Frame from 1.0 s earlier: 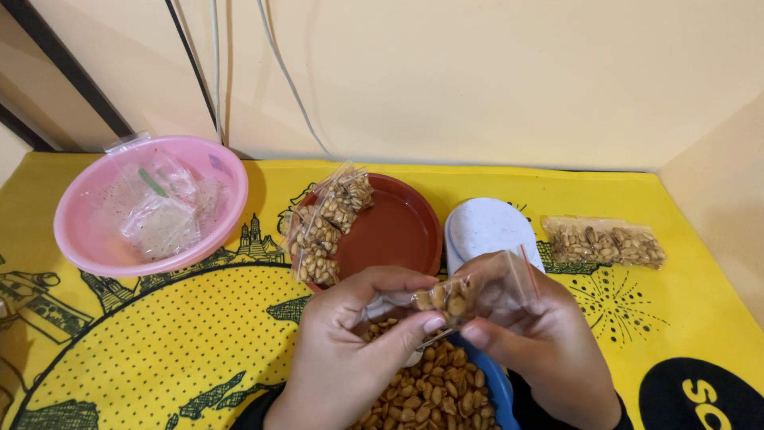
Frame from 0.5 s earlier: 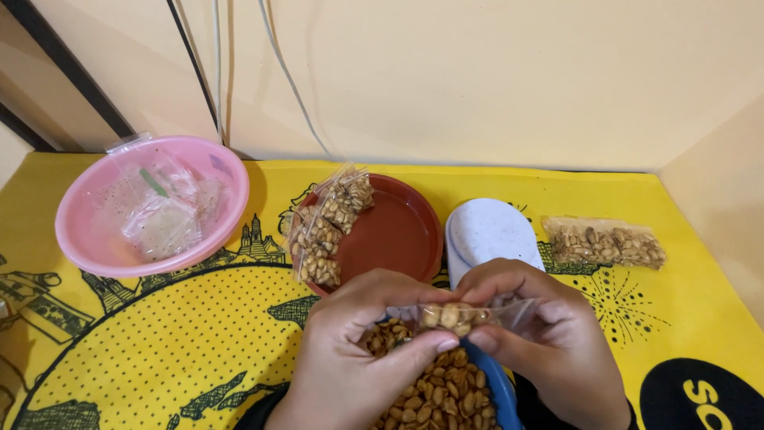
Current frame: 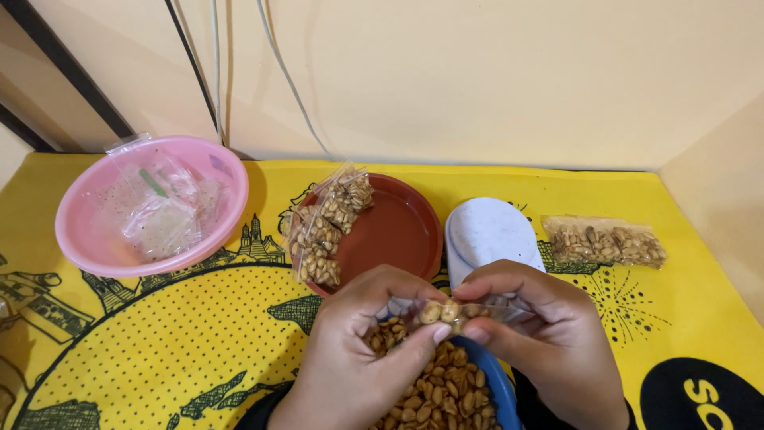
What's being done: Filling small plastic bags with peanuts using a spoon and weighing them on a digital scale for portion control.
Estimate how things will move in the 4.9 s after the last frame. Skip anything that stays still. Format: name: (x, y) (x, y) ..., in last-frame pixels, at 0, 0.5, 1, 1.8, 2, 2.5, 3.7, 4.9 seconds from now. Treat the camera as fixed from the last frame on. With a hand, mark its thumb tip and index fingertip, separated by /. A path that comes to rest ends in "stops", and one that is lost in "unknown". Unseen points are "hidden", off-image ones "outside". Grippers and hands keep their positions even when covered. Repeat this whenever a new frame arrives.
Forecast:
small clear zip bag of peanuts: (454, 313) (445, 312) (459, 301) (449, 304) (442, 310) (431, 309) (460, 285) (449, 300)
left hand: (446, 324)/(437, 305) (452, 326)/(439, 289) (450, 319)/(439, 294) (448, 315)/(437, 301) (461, 329)/(452, 293) (449, 313)/(439, 302) (450, 323)/(437, 273) (433, 302)/(424, 295)
right hand: (466, 326)/(462, 299) (470, 311)/(464, 299) (458, 326)/(464, 287) (481, 310)/(466, 279) (474, 306)/(468, 292) (451, 328)/(458, 300) (486, 292)/(505, 269) (452, 325)/(458, 274)

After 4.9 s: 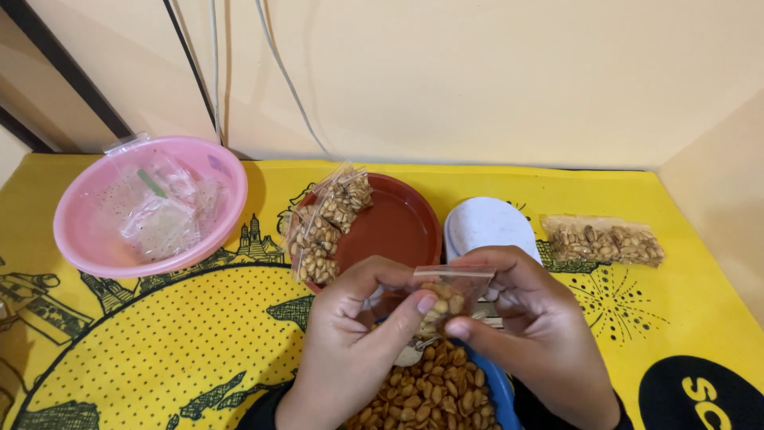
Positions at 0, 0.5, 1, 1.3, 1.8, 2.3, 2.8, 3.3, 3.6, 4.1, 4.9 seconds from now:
small clear zip bag of peanuts: (446, 297) (452, 293) (446, 298) (446, 302) (438, 302) (441, 302) (434, 296) (433, 298) (429, 301) (428, 304) (435, 293)
left hand: (431, 300)/(422, 293) (442, 309)/(429, 290) (443, 311)/(433, 293) (428, 294)/(417, 289) (433, 296)/(425, 289) (433, 301)/(428, 294) (438, 311)/(426, 284) (437, 300)/(439, 278) (446, 307)/(444, 285) (454, 315)/(428, 271) (441, 297)/(435, 283)
right hand: (450, 323)/(455, 272) (452, 314)/(460, 279) (458, 301)/(459, 287) (470, 284)/(461, 286) (452, 306)/(458, 305) (454, 313)/(458, 296) (450, 315)/(459, 287) (468, 298)/(475, 306) (467, 299)/(476, 310) (450, 297)/(459, 284) (452, 308)/(455, 275)

